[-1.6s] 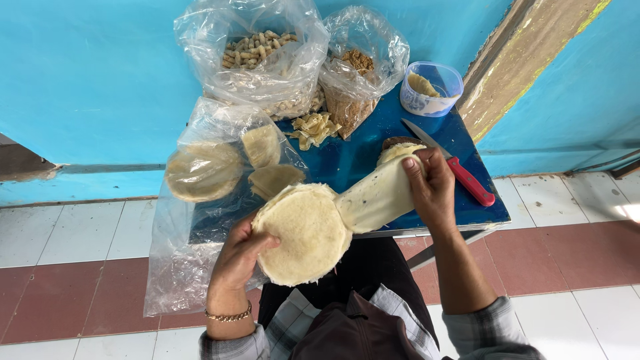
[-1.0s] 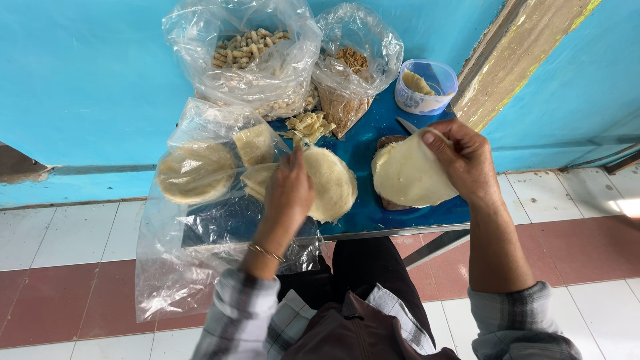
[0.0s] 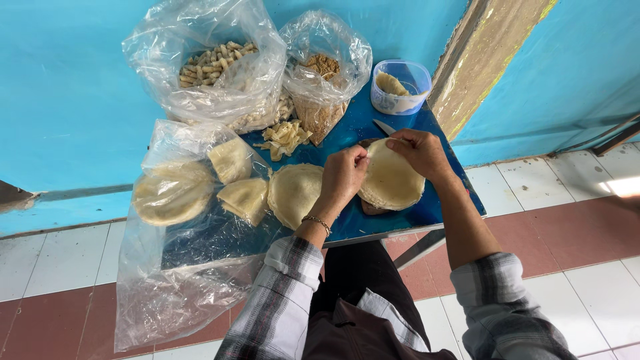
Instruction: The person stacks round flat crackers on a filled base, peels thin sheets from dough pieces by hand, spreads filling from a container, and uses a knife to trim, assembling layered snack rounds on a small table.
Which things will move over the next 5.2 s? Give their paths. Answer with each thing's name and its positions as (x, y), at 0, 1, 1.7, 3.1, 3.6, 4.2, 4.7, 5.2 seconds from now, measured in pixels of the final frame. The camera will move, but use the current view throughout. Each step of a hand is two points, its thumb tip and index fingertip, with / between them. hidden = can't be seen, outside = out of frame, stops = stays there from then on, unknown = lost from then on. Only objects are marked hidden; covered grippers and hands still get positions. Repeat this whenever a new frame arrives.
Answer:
stack of round dough wrappers: (295, 194) (295, 194) (311, 205) (313, 206) (314, 209) (318, 216) (315, 218) (313, 209)
left hand: (372, 154)/(368, 150) (279, 213)/(270, 210) (298, 226)/(304, 223) (312, 233)/(307, 229) (301, 229)/(297, 219) (308, 233)/(309, 233) (307, 231)/(302, 229) (325, 240)/(288, 210)
right hand: (385, 141)/(387, 137) (351, 200)/(350, 190) (323, 243)/(323, 228) (322, 221)/(326, 216) (317, 230)/(320, 222) (327, 233)/(327, 228) (329, 239)/(330, 231) (328, 234)/(331, 227)

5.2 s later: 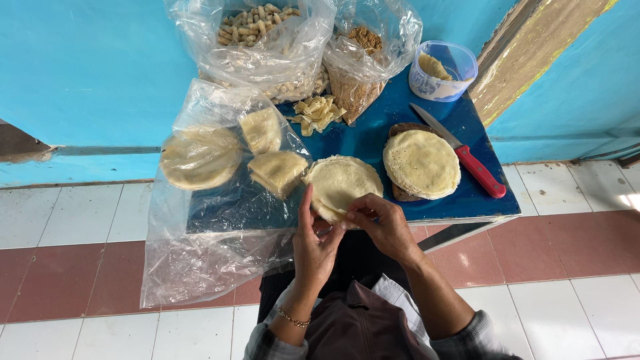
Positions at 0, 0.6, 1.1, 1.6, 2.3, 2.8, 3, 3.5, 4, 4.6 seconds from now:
left hand: (345, 222)/(311, 188) (340, 219)/(311, 185) (343, 223)/(315, 184) (341, 223)/(317, 185) (342, 222)/(318, 186) (338, 223)/(318, 186) (339, 223)/(318, 186) (334, 215)/(318, 188) (327, 212)/(320, 189) (331, 218)/(301, 184)
right hand: (348, 216)/(351, 209) (346, 225)/(348, 213) (349, 224)/(349, 213) (349, 222)/(351, 213) (350, 219)/(351, 210) (347, 224)/(347, 212) (349, 223)/(349, 215) (349, 232)/(349, 213) (342, 215)/(346, 208) (341, 201)/(341, 191)

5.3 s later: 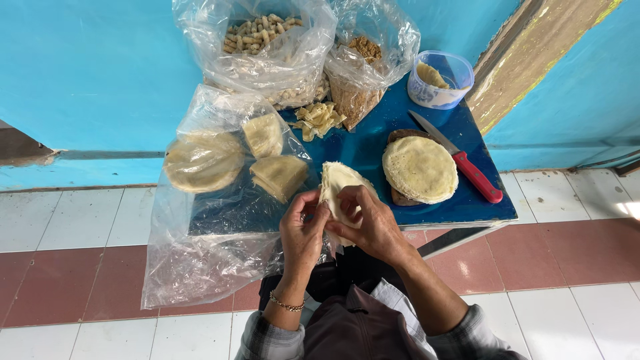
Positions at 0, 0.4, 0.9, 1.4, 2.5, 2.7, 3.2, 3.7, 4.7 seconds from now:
stack of round dough wrappers: (343, 195) (347, 198) (348, 200) (328, 207) (331, 188) stops
thin double-layered dough sheet: (346, 197) (349, 198) (347, 205) (362, 186) (385, 217) (388, 222) (348, 231) (349, 229) (354, 244)
left hand: (328, 202)/(328, 195) (328, 212)/(326, 203) (324, 213)/(321, 205) (314, 202)/(315, 195) (359, 229)/(366, 221) (356, 230)/(358, 228) (342, 224)/(346, 218) (348, 233)/(349, 229) (356, 238)/(353, 242)
right hand: (328, 227)/(342, 196) (339, 225)/(344, 205) (334, 208)/(344, 194) (372, 166)/(372, 163) (384, 197)/(380, 197) (384, 196)/(379, 197) (357, 240)/(361, 229) (357, 240)/(360, 226) (367, 236)/(363, 236)

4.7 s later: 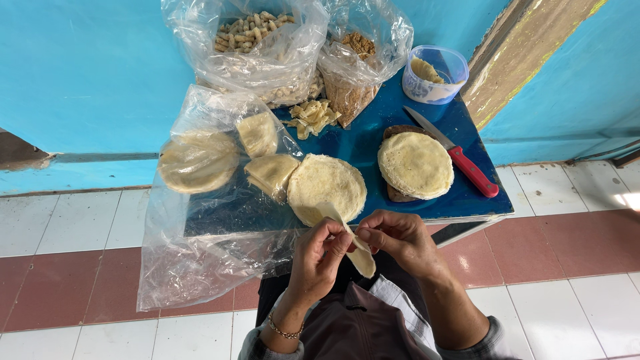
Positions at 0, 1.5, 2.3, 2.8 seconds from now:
left hand: (353, 235)/(350, 239) (332, 222)/(332, 218) (308, 220)/(311, 231) (292, 224)/(295, 231)
right hand: (364, 233)/(360, 233) (364, 230)/(363, 214) (379, 209)/(381, 211) (366, 218)/(364, 217)

